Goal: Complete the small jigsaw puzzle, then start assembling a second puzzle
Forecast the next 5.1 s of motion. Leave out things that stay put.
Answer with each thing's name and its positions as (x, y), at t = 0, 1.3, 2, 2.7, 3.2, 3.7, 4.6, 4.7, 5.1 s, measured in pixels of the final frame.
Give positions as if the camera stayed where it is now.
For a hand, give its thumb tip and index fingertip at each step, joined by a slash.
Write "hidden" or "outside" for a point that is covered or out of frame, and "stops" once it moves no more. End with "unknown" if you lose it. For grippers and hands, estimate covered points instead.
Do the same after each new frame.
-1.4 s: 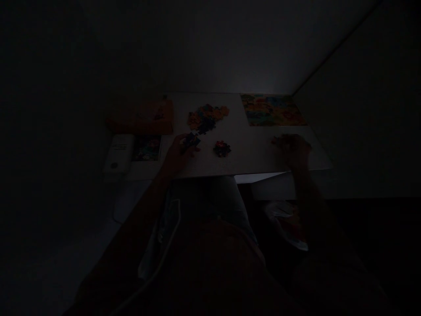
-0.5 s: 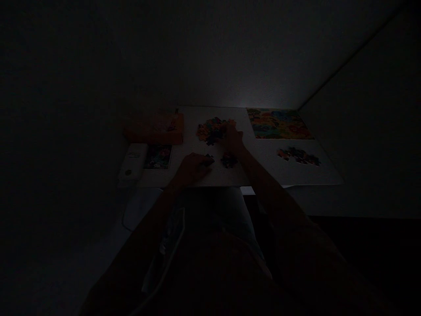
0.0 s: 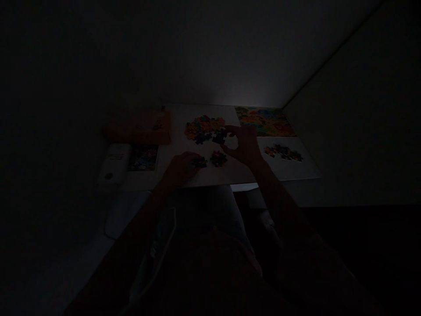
dark blue-green puzzle piece: (220, 136) (236, 157) stops
teal and pink puzzle piece: hidden hidden hidden (195, 144) (216, 146) (244, 141) hidden hidden hidden
light blue puzzle piece: hidden hidden hidden hidden (186, 144) (192, 146) (205, 153) (215, 147) (245, 137)
left hand: (196, 168)/(201, 158) (209, 134)/(206, 122) (196, 115)/(196, 114) (195, 149)/(189, 156) (187, 145)/(189, 152) (193, 149)/(191, 154) stops
right hand: (222, 145)/(222, 128) (234, 158)/(235, 150) (235, 156)/(236, 152) (215, 155)/(215, 151) (221, 142)/(224, 144) (250, 140)/(258, 142) (208, 151)/(211, 155) (219, 144)/(220, 151) (250, 138)/(248, 142)

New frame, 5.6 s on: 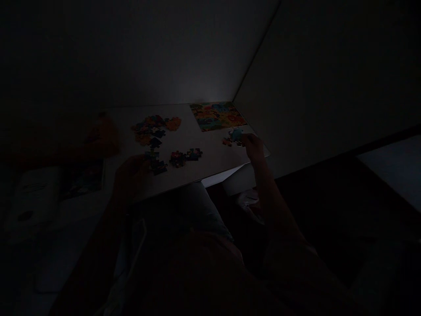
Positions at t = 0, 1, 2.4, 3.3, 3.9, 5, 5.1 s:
dark green puzzle piece: (150, 158) (156, 160) (192, 155) stops
dark blue puzzle piece: (155, 143) (155, 143) (155, 143) (150, 145) (150, 144) (159, 165) (159, 165)
left hand: (151, 161)/(146, 160) (155, 163)/(150, 164) (160, 147)/(153, 140) (155, 154)/(158, 149) (154, 153)/(152, 147) (156, 138)/(150, 130) (158, 134)/(148, 127)
right hand: (240, 135)/(239, 139) (158, 159)/(165, 160) (194, 149)/(195, 147) stops

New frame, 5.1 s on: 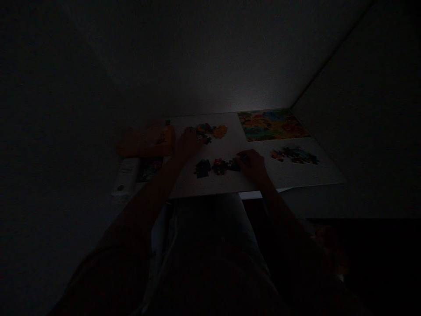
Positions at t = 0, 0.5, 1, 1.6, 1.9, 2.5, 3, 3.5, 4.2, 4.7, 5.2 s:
dark patterned puzzle piece: hidden (197, 132) (191, 134) (194, 137) (203, 164) (202, 166) (202, 166) hidden hidden hidden hidden
dark teal puzzle piece: (206, 140) (206, 140) (206, 140) (206, 140) (206, 140) (207, 141) (204, 155) (202, 165) (202, 165) hidden hidden
dark red puzzle piece: hidden hidden hidden hidden hidden hidden hidden hidden (207, 133) (223, 164) (241, 153)
left hand: (206, 139)/(198, 132) (200, 134)/(201, 133) (191, 133)/(186, 138) (192, 141)/(189, 147) (199, 162)/(197, 166) (210, 144)/(204, 137) (202, 149)/(202, 144) (217, 135)/(214, 128) (215, 137)/(211, 134) (219, 164)/(221, 160) (204, 171)/(202, 157)
right hand: (235, 159)/(237, 155) (236, 158)/(237, 156) (236, 159)/(237, 157) (236, 158)/(237, 157) (236, 158)/(237, 157) (235, 158)/(237, 156) (235, 158)/(236, 157) (235, 158)/(235, 157) (235, 157)/(236, 155) (227, 158)/(228, 161) (247, 155)/(248, 160)

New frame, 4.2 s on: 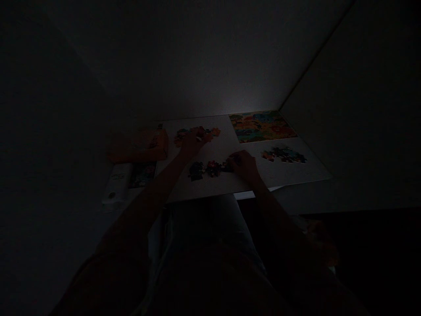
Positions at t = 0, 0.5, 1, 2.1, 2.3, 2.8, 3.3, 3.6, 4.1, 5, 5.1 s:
dark red puzzle piece: (200, 136) (216, 166) (233, 155) hidden hidden hidden hidden hidden hidden hidden hidden
blue patterned puzzle piece: hidden hidden hidden hidden hidden (216, 133) (227, 145) (228, 149) (229, 163) stops
left hand: (208, 140)/(204, 137) (212, 166)/(215, 163) (198, 174)/(195, 160) (194, 169)/(189, 158) (195, 175)/(190, 161) (195, 177)/(191, 161) (191, 174)/(188, 160) (189, 173)/(186, 158) (190, 173)/(187, 158) (197, 178)/(190, 161) (197, 178)/(190, 161)
right hand: (229, 159)/(230, 157) (220, 160)/(221, 163) (239, 157)/(241, 162) (232, 165)/(231, 156) (224, 159)/(224, 151) (213, 132)/(218, 135) (230, 145)/(232, 147) (232, 152)/(233, 148) (236, 158)/(238, 153) (210, 137)/(214, 132) (211, 137)/(214, 130)

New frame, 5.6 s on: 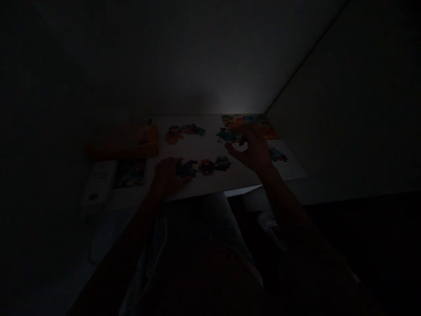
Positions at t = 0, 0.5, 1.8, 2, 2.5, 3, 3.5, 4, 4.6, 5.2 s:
teal green puzzle piece: (227, 136) (266, 151) hidden hidden hidden hidden hidden hidden hidden hidden
blue and white puzzle piece: hidden hidden (217, 125) (218, 138) (222, 161) stops
teal and red puzzle piece: hidden hidden hidden hidden hidden (195, 129) (199, 125) (198, 163) stops
orange and teal puzzle piece: hidden hidden hidden hidden hidden hidden hidden hidden (195, 127) (216, 127)
right hand: (228, 145)/(230, 131) (257, 154)/(257, 149) (218, 137)/(222, 109) (220, 149)/(221, 132) (204, 146)/(206, 139) (193, 136)/(195, 127) (196, 139)/(198, 111) (195, 150)/(196, 140) (197, 124)/(199, 130) (217, 136)/(218, 140)

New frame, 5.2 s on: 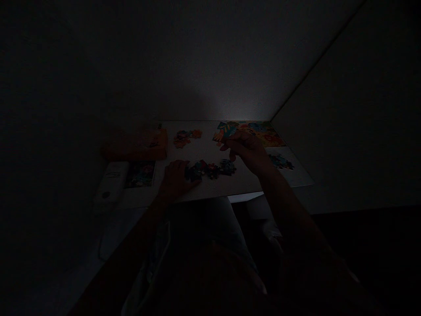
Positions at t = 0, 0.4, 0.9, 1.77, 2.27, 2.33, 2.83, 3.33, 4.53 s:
orange and teal puzzle piece: (224, 133) (209, 163) (205, 157) (205, 157) (205, 157) (205, 157) (205, 157) (205, 157) hidden
turquoise puzzle piece: hidden hidden (195, 135) (228, 139) (272, 156) (272, 156) (278, 160) stops
pale green and orange puzzle piece: hidden hidden hidden (192, 134) (192, 134) (192, 134) (192, 134) (191, 135) (203, 152)
left hand: (197, 179)/(190, 163) (198, 179)/(190, 164) (199, 181)/(191, 164) (199, 157)/(194, 153) (208, 153)/(204, 149) (208, 150)/(205, 144) (203, 154)/(202, 149) (190, 134)/(186, 131) (204, 152)/(200, 150)
right hand: (225, 141)/(225, 145) (214, 158)/(217, 160) (195, 137)/(198, 133) (232, 137)/(230, 140) (274, 154)/(274, 155) (276, 155)/(275, 156) (260, 157)/(259, 157) (246, 162)/(245, 163) (240, 159)/(239, 160)

